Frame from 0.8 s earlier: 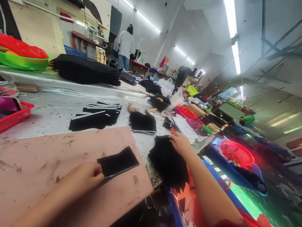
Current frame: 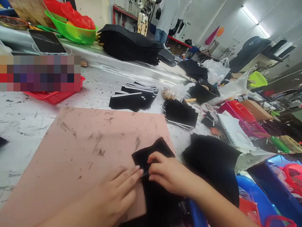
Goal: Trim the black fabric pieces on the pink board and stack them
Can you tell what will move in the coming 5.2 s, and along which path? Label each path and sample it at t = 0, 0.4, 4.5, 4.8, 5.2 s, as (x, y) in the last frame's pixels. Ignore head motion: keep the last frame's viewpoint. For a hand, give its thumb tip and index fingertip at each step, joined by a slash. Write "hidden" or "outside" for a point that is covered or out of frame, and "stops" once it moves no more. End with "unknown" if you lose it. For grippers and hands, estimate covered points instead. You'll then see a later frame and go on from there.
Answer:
small black fabric piece with taped edge: (152, 151) (151, 149) hidden (147, 156) (157, 181)
large black fabric panel: (162, 204) (158, 201) hidden (152, 172) (145, 176)
left hand: (133, 203)/(136, 192) (135, 206)/(137, 191) (118, 103)/(116, 103) (114, 103)/(112, 99) (118, 101)/(116, 99)

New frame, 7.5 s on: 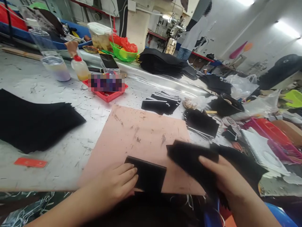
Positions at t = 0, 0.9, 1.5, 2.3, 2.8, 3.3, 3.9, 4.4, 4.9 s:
small black fabric piece with taped edge: (179, 151) (142, 124) (146, 123) (150, 121) (151, 121) (153, 118) (18, 80) hidden hidden
large black fabric panel: (199, 166) (145, 148) (147, 147) (145, 146) (143, 145) (147, 138) (52, 122) hidden hidden
rectangular black fabric piece with taped edge: (146, 175) (146, 180) (148, 176) (151, 175) (132, 172) (154, 174) (74, 149) hidden hidden
curved black fabric piece with taped edge: hidden hidden hidden hidden hidden hidden hidden (200, 117) (181, 121)
left hand: (135, 185)/(139, 179) (130, 187)/(133, 174) (135, 202)/(134, 175) (147, 206)/(151, 176) (159, 212)/(164, 176) (158, 163)/(155, 147) outside unknown
right hand: (198, 156)/(190, 152) (146, 152)/(144, 146) (151, 153)/(149, 144) (162, 155)/(160, 146) (162, 155)/(159, 147) (158, 136)/(155, 128) (148, 136)/(146, 126) (193, 125)/(188, 125) (184, 128)/(181, 129)

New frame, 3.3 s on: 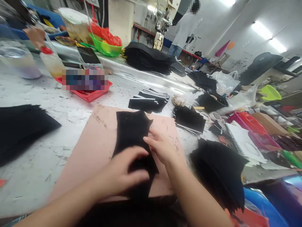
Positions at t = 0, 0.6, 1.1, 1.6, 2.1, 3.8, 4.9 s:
small black fabric piece with taped edge: (133, 121) outside hidden hidden hidden hidden hidden
large black fabric panel: (132, 141) outside hidden hidden hidden hidden hidden
rectangular black fabric piece with taped edge: (138, 183) (38, 165) hidden hidden hidden hidden hidden
curved black fabric piece with taped edge: hidden hidden (187, 115) (167, 121) (164, 145) (160, 147) hidden
left hand: (142, 170)/(141, 152) outside unknown
right hand: (142, 139)/(140, 129) (131, 140)/(131, 129) (180, 124)/(177, 124) (172, 127)/(169, 128) (163, 159)/(155, 158) (155, 161)/(152, 167) (179, 120)/(178, 118)

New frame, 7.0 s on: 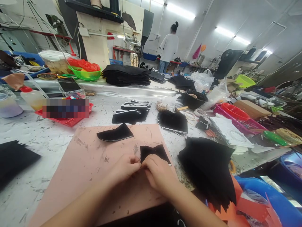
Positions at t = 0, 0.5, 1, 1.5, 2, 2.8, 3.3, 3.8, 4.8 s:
small black fabric piece with taped edge: (155, 153) (150, 159) (149, 153) (151, 158) (153, 162) (151, 163) (151, 160) (151, 160) (150, 163)
large black fabric panel: hidden hidden (204, 156) (205, 167) (205, 166) (170, 214) (158, 203) (154, 202) (167, 182)
left hand: (142, 166)/(138, 168) (138, 167)/(136, 169) (131, 156)/(132, 161) (145, 226)/(159, 217) (135, 176)/(141, 166) (129, 190)/(141, 183) (132, 208)/(143, 189) (141, 206)/(146, 186) (163, 199)/(163, 187)
right hand: (148, 167)/(142, 170) (167, 163)/(169, 167) (193, 178)/(188, 183) (212, 144)/(208, 138) (214, 145)/(210, 136) (157, 189)/(157, 192) (149, 183)/(152, 185) (148, 183)/(152, 185) (164, 169)/(168, 169)

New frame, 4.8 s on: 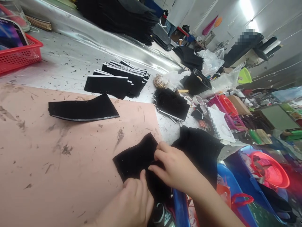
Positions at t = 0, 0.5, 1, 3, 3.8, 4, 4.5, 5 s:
small black fabric piece with taped edge: (135, 156) (135, 155) (136, 151) (135, 152) (134, 150) stops
large black fabric panel: (158, 186) (155, 179) (161, 177) (155, 192) (155, 201) (156, 198) (143, 186) (143, 186)
right hand: (153, 165)/(158, 165) (165, 157)/(169, 149) (167, 157)/(169, 156) (168, 173)/(157, 158) (159, 172)/(153, 155) (160, 171)/(154, 154) (170, 187)/(168, 171) (162, 158)/(161, 150)

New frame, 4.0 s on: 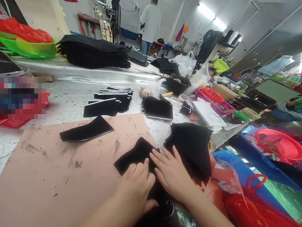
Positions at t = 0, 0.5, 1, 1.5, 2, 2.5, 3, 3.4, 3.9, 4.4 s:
curved black fabric piece with taped edge: (87, 131) (87, 131) (90, 130) (72, 136) (43, 144) stops
small black fabric piece with taped edge: (134, 155) (137, 157) (134, 155) (132, 161) (126, 129) (133, 129) (133, 129) (133, 129) (135, 129) (130, 137)
large black fabric panel: (159, 192) (149, 187) (145, 183) (144, 177) (135, 151) (131, 177) (131, 177) (131, 177) (137, 161) (118, 179)
rectangular black fabric piece with taped edge: hidden (96, 111) (96, 111) (96, 111) (95, 112) (93, 219) outside (114, 216) (111, 213) (115, 217)
left hand: (155, 203)/(147, 179) (95, 166)/(105, 162) (64, 148)/(79, 146) unknown
right hand: (156, 167)/(148, 154) (168, 179)/(167, 167) (154, 155)/(152, 149) (139, 151)/(133, 139) (129, 117)/(126, 109) (101, 179)/(94, 186) (118, 221)/outside (166, 185)/(170, 195) (145, 168)/(148, 147) (125, 170)/(128, 151)

